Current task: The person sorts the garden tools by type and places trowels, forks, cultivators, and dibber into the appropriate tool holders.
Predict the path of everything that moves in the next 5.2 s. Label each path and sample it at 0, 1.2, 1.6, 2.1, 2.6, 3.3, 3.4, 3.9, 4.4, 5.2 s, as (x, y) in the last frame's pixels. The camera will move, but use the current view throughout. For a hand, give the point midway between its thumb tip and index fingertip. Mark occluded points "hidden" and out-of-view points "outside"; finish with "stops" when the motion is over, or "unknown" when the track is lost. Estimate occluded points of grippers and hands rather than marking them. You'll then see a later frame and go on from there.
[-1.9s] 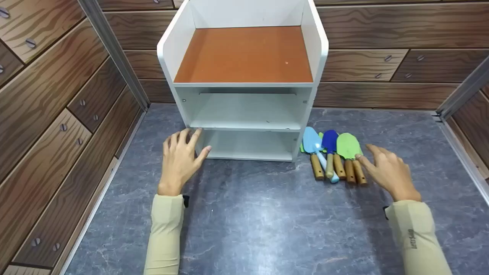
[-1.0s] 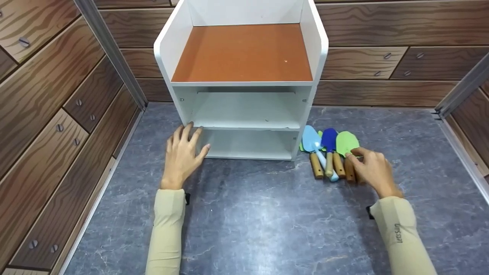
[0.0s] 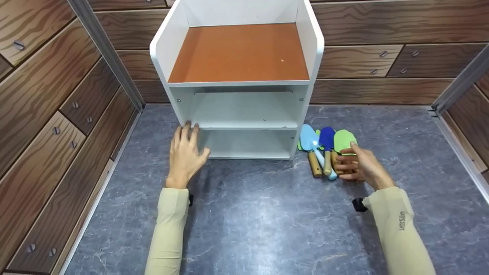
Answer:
right hand: (349, 150) (342, 150) (335, 155) (332, 160) (331, 159) (330, 157) (330, 158) (329, 156) (330, 155) (332, 159)

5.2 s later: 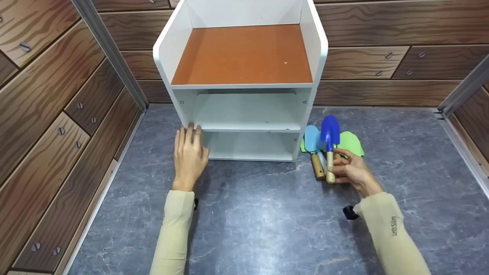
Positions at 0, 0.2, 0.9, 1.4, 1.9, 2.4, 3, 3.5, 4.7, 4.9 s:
dark blue trowel with wooden handle: (330, 147) (330, 147) (328, 147) (326, 148) (325, 145) (320, 145) (316, 144) (313, 145) (282, 141) (280, 139)
right hand: (335, 162) (335, 162) (335, 162) (334, 164) (330, 163) (327, 163) (323, 161) (318, 163) (296, 159) (293, 158)

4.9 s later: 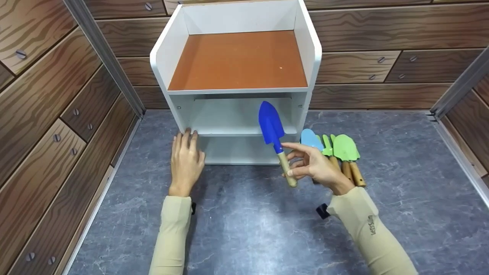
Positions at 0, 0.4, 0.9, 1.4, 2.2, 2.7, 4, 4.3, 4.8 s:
dark blue trowel with wooden handle: (277, 143) (269, 138) (262, 135) (258, 132) (242, 126) (235, 124) (214, 95) (213, 92) (205, 80)
right hand: (290, 161) (284, 158) (278, 155) (272, 151) (260, 147) (252, 144) (233, 121) (230, 115) (222, 97)

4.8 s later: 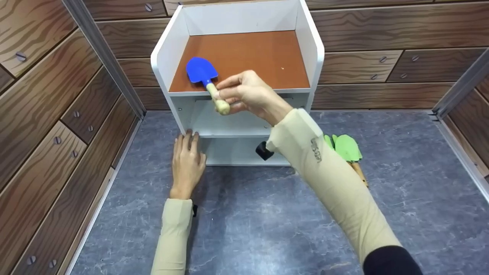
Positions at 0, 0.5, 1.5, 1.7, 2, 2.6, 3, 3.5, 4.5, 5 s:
dark blue trowel with wooden handle: (207, 82) (209, 71) (200, 61) stops
right hand: (223, 99) (222, 83) (218, 78) (216, 81) (222, 85) (230, 93) (235, 99) (246, 105) (262, 116) (269, 121)

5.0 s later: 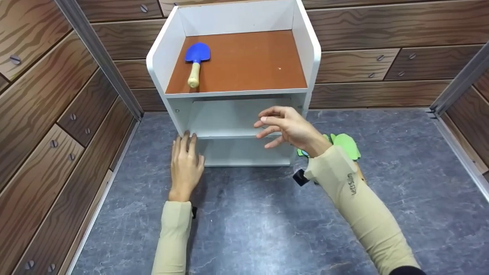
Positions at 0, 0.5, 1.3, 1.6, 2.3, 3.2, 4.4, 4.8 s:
right hand: (267, 122) (276, 128) (290, 133) (290, 135) (299, 141) (312, 143) (329, 151) (329, 154)

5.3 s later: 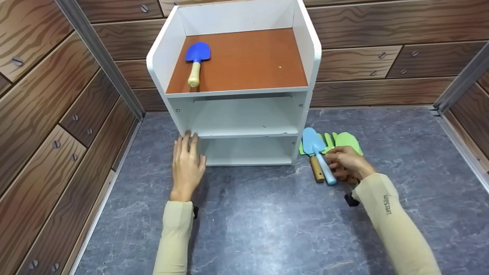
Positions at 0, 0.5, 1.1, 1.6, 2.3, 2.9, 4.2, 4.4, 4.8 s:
right hand: (329, 158) (330, 164) (329, 165) (328, 166) (328, 168) (327, 169) (327, 166) stops

